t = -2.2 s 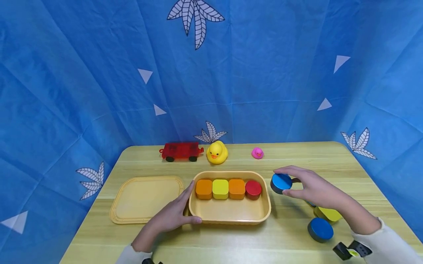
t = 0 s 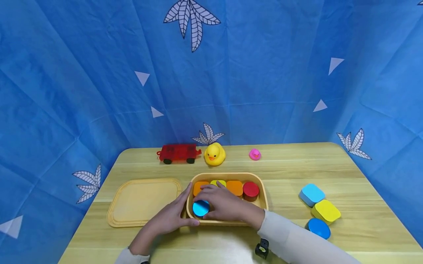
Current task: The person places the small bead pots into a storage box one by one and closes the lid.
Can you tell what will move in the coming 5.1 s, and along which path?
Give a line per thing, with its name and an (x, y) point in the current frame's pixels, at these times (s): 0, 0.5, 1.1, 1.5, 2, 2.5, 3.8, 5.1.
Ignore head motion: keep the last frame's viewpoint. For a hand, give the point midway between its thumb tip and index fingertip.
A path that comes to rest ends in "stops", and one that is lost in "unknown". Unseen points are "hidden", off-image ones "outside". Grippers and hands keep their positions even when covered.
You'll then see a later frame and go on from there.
light blue square bead pot: (312, 195) (312, 195) (312, 195) (312, 195) (312, 195) (312, 195) (312, 195) (305, 189)
right hand: (200, 208) (199, 210) (199, 208) (203, 204) (220, 198) (238, 195) (299, 186) (298, 184)

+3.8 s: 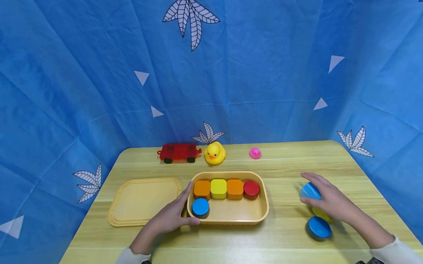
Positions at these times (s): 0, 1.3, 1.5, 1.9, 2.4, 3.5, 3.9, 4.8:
light blue square bead pot: (311, 192) (306, 187) (301, 186) (288, 183) (264, 185) (228, 200) (220, 204) (217, 207)
right hand: (299, 185) (299, 182) (294, 181) (281, 179) (258, 182) (225, 200) (218, 204) (216, 207)

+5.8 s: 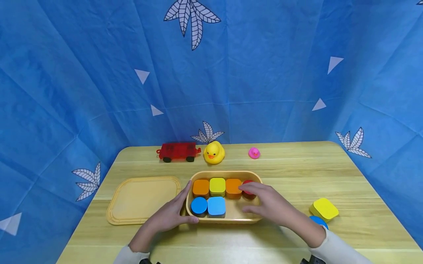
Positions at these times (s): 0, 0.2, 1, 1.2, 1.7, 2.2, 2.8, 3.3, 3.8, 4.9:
round blue bead pot: (319, 221) (319, 221) (319, 221) (319, 221) (317, 228) (306, 216) (287, 206) (264, 195) (243, 199) (235, 205)
right hand: (241, 198) (249, 196) (294, 208) (304, 216) (312, 228) (302, 217) (282, 206) (261, 194) (241, 198) (233, 205)

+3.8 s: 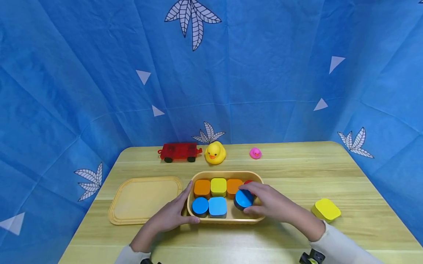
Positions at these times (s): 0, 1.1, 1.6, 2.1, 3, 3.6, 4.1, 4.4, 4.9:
round blue bead pot: (244, 199) (236, 206) stops
right hand: (242, 199) (234, 205) (234, 207) (234, 205) (256, 199) (287, 197) (313, 201) (318, 206) (316, 205)

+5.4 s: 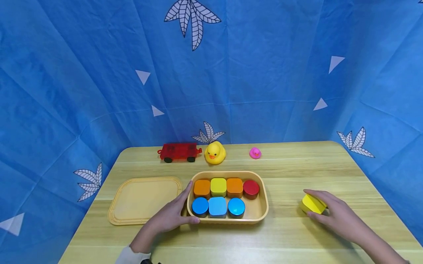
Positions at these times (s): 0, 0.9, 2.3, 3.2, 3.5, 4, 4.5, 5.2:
yellow square bead pot: (313, 205) (282, 197) (256, 201) (253, 206) stops
right hand: (305, 202) (276, 195) (253, 200) (251, 203) (251, 203) (254, 196) (236, 195) (180, 205)

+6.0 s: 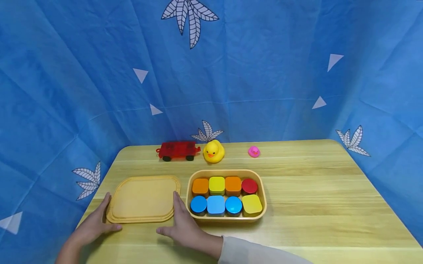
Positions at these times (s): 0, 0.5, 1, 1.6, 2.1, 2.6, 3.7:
beige storage box lid: (144, 199) (144, 199) (143, 199) (150, 183) (190, 173) (223, 171) (227, 185)
left hand: (118, 207) (117, 207) (116, 206) (121, 192) (157, 180) (183, 174) (191, 170)
right hand: (167, 208) (167, 206) (165, 206) (178, 196) (227, 184) (266, 169) (265, 166)

